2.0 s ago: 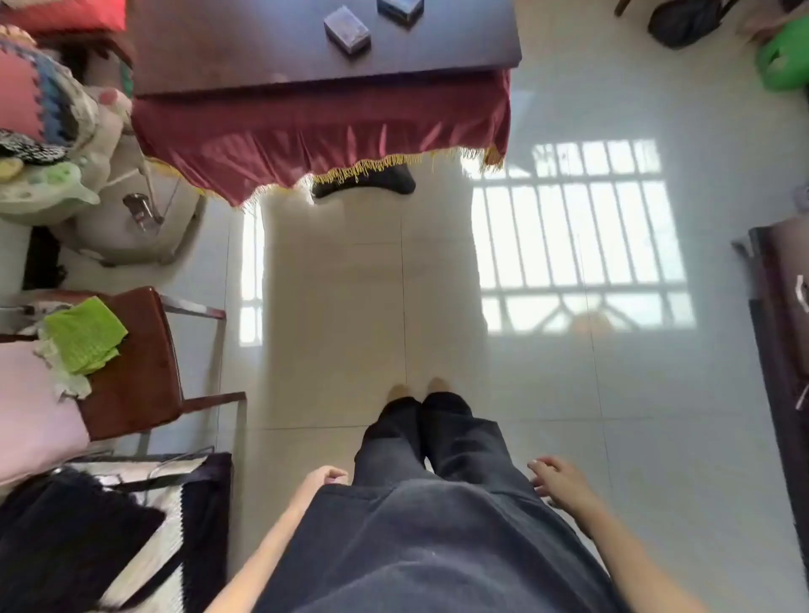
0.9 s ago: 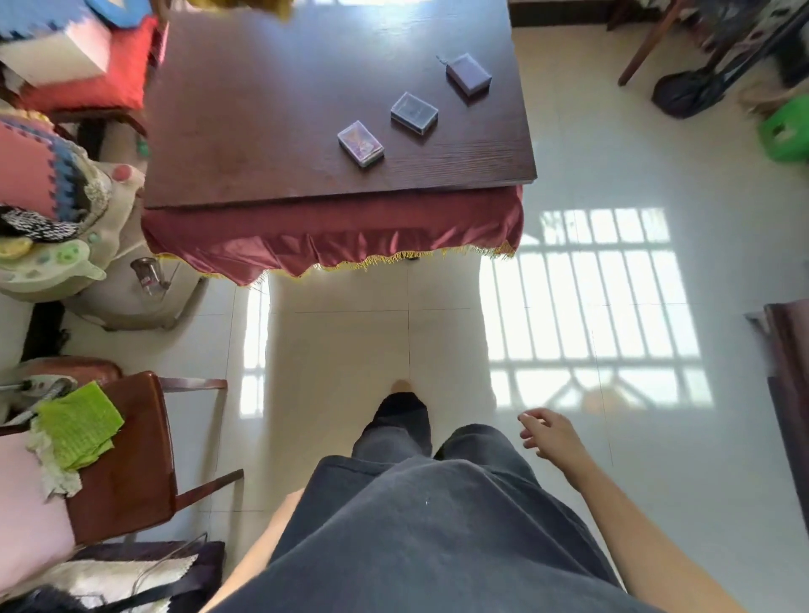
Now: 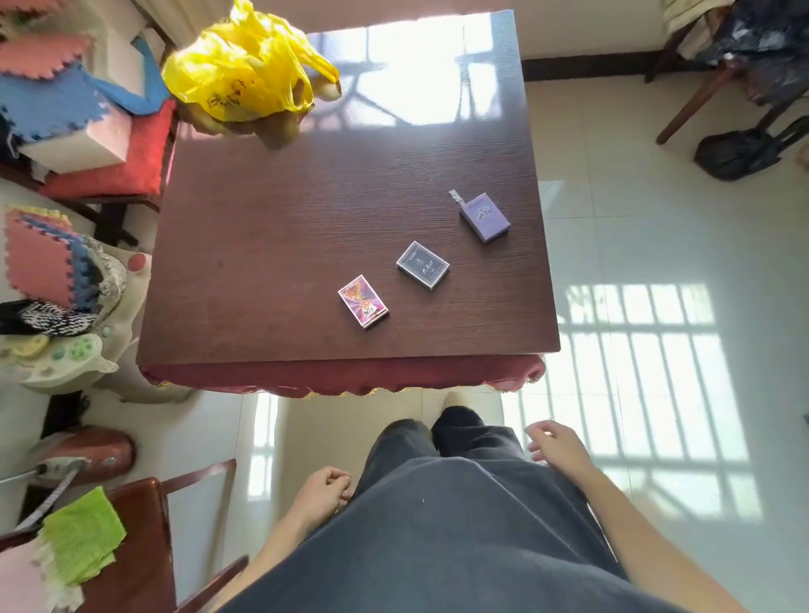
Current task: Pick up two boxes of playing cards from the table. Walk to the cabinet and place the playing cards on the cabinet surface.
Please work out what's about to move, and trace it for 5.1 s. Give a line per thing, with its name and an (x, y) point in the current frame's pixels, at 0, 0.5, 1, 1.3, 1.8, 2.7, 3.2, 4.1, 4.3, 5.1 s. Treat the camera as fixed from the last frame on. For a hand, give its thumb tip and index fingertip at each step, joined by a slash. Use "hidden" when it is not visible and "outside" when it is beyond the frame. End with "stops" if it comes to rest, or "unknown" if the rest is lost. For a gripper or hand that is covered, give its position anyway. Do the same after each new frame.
pink patterned playing card box: (363, 301) (363, 301) (366, 298) (365, 296) (371, 348) (519, 465) (690, 563) outside outside outside
dark blue playing card box: (422, 264) (422, 264) (417, 261) (415, 262) (473, 327) outside outside outside outside outside
left hand: (343, 483)/(348, 487) (347, 351)/(346, 345) (379, 321)/(369, 276) (377, 313)/(374, 286) (380, 331)/(374, 331) (552, 467)/(552, 471) (720, 573)/(729, 580) outside outside outside
right hand: (530, 436)/(528, 441) (467, 333)/(465, 332) (412, 281)/(404, 245) (422, 277)/(406, 254) (466, 319)/(479, 300) outside outside outside outside outside

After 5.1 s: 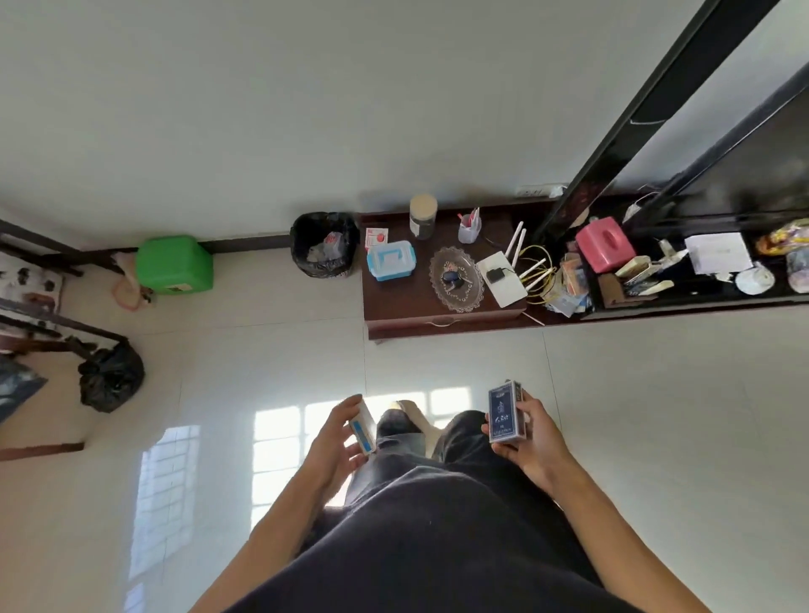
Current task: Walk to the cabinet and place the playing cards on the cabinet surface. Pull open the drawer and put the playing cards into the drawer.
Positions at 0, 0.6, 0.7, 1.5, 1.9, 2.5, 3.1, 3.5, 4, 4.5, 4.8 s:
pink patterned playing card box: (363, 427) (394, 319) (395, 314) (381, 298) stops
dark blue playing card box: (506, 412) (474, 318) (461, 312) (408, 294) stops
dark wooden drawer: (444, 322) (444, 322) (444, 322) (444, 322) (444, 322) (444, 322) (447, 326) (445, 338) (445, 341) (445, 352) (445, 359)
left hand: (358, 409)/(363, 404) (405, 314)/(379, 314) (408, 312)/(376, 312) (390, 306)/(371, 291) (392, 306)/(375, 290) (411, 328)/(412, 339) (404, 321)/(405, 325) (402, 337)/(406, 340) (401, 340)/(404, 343) (404, 357)/(407, 361) (403, 364)/(407, 367)
right hand: (514, 406)/(501, 397) (468, 314)/(472, 302) (456, 307)/(460, 297) (399, 300)/(405, 283) (399, 302)/(405, 284) (441, 342)/(445, 329) (441, 345)/(444, 331) (440, 347)/(448, 346) (484, 334)/(483, 337) (486, 352)/(485, 354) (487, 358)/(487, 364)

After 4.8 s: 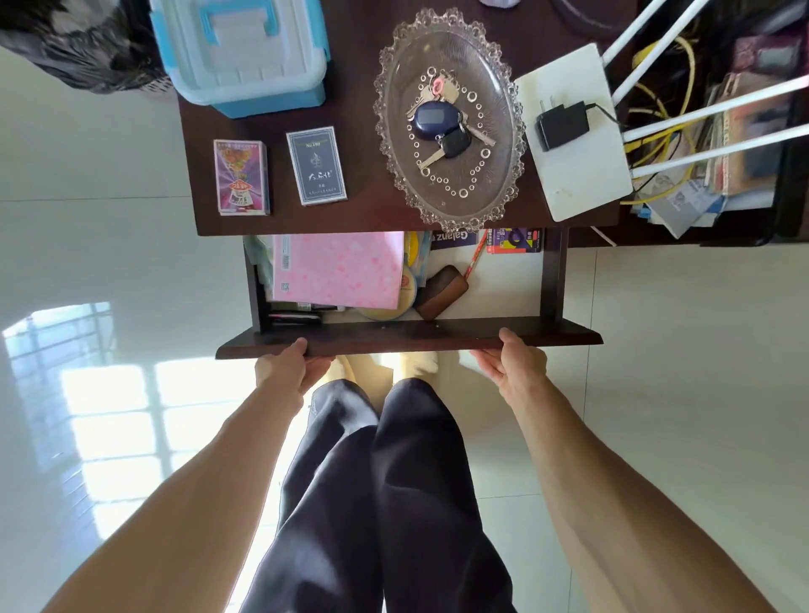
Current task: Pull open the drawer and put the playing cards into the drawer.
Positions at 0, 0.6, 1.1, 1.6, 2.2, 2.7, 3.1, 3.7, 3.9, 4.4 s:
pink patterned playing card box: (240, 177) (240, 177) (240, 177) (257, 204) (415, 314) (427, 300) (438, 305) (451, 299) (444, 306) (478, 316)
dark blue playing card box: (316, 164) (316, 164) (316, 164) (332, 208) (499, 300) (512, 280) (521, 278) stops
left hand: (305, 342)/(312, 352) (282, 321)/(280, 339) (274, 200)/(215, 136) (274, 240)/(265, 179) (409, 341)/(403, 290) (416, 329)/(417, 286) (423, 332)/(430, 289) (441, 303)/(407, 279) (429, 314)/(423, 311) (452, 316)/(448, 317)
right hand: (499, 333)/(495, 341) (420, 310)/(428, 319) (277, 178)/(303, 116) (316, 235)/(317, 177) (505, 313)/(504, 282) (526, 291)/(528, 255) (512, 313)/(498, 280) (463, 306)/(461, 285) (457, 315)/(459, 283) (479, 322)/(463, 299)

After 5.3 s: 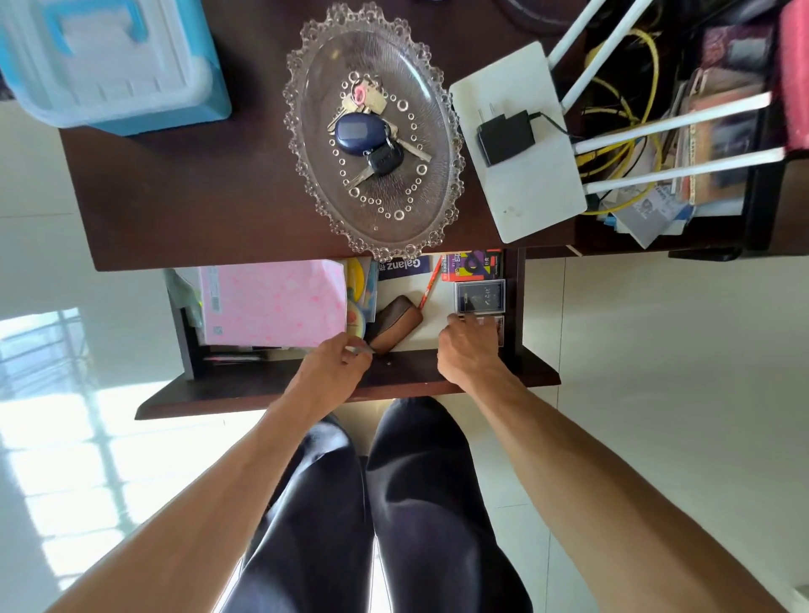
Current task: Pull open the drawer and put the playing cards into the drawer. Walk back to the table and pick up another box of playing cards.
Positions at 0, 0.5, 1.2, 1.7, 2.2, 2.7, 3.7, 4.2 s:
left hand: (364, 354)/(369, 352) (373, 359)/(374, 355) (254, 501)/(260, 492) unknown
right hand: (447, 351)/(450, 339) (451, 338)/(479, 296) (484, 443)/(478, 435) unknown

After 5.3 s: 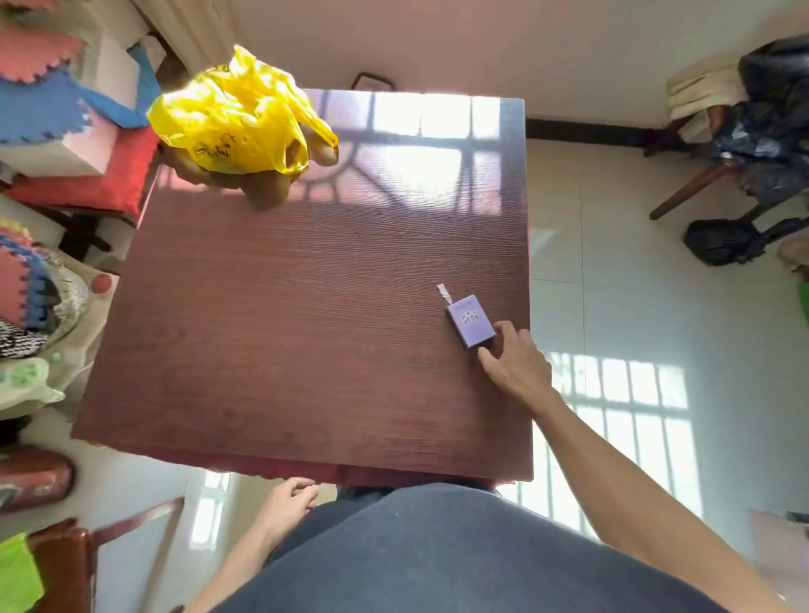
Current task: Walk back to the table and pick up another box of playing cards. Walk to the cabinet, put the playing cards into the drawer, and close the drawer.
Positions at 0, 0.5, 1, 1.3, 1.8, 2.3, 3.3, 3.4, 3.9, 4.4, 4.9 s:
purple playing card box: (470, 320) (467, 319) (530, 458) outside outside outside outside outside outside outside outside
left hand: (313, 493)/(317, 493) (305, 489)/(306, 485) (315, 505)/(316, 501) (343, 519)/(344, 517) outside outside outside outside outside outside outside
right hand: (482, 352)/(493, 333) (464, 335)/(469, 306) (517, 459)/(547, 445) outside outside outside outside outside outside outside outside

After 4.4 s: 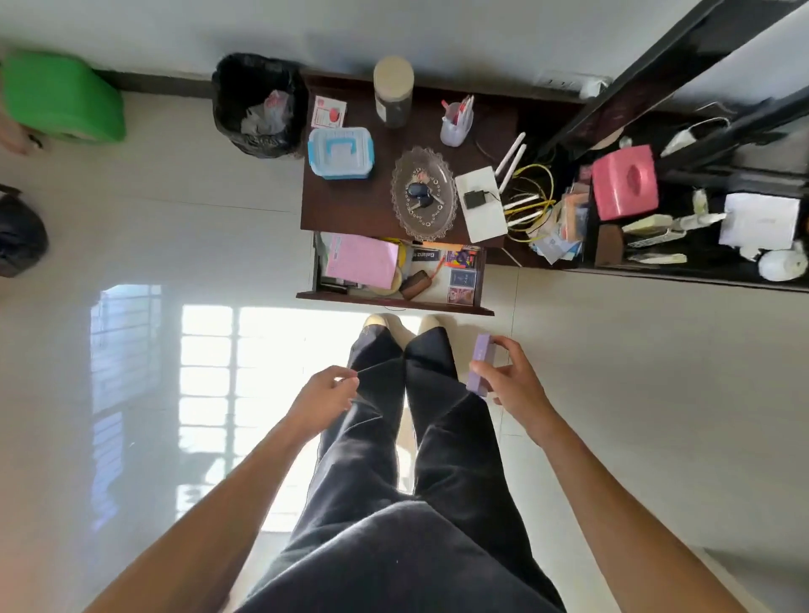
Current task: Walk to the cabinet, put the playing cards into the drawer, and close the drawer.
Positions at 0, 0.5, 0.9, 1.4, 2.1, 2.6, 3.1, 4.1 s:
purple playing card box: (480, 364) (460, 291) stops
dark wooden drawer: (397, 281) (397, 281) (397, 281) (397, 281) (397, 281) (397, 281) (400, 288) (403, 259)
left hand: (354, 382)/(358, 380) (379, 323)/(385, 323) (366, 297)/(370, 306) (366, 297)/(373, 307) (366, 296)/(372, 305) (352, 299)/(355, 302) (340, 299)/(342, 300) (345, 255)/(347, 253)
right hand: (471, 363)/(486, 339) (452, 296)/(459, 277) (454, 303)/(446, 284) (460, 300)/(449, 293) (429, 296)/(447, 299) (445, 308)/(446, 308) (457, 310)/(452, 311) (463, 270)/(462, 268)

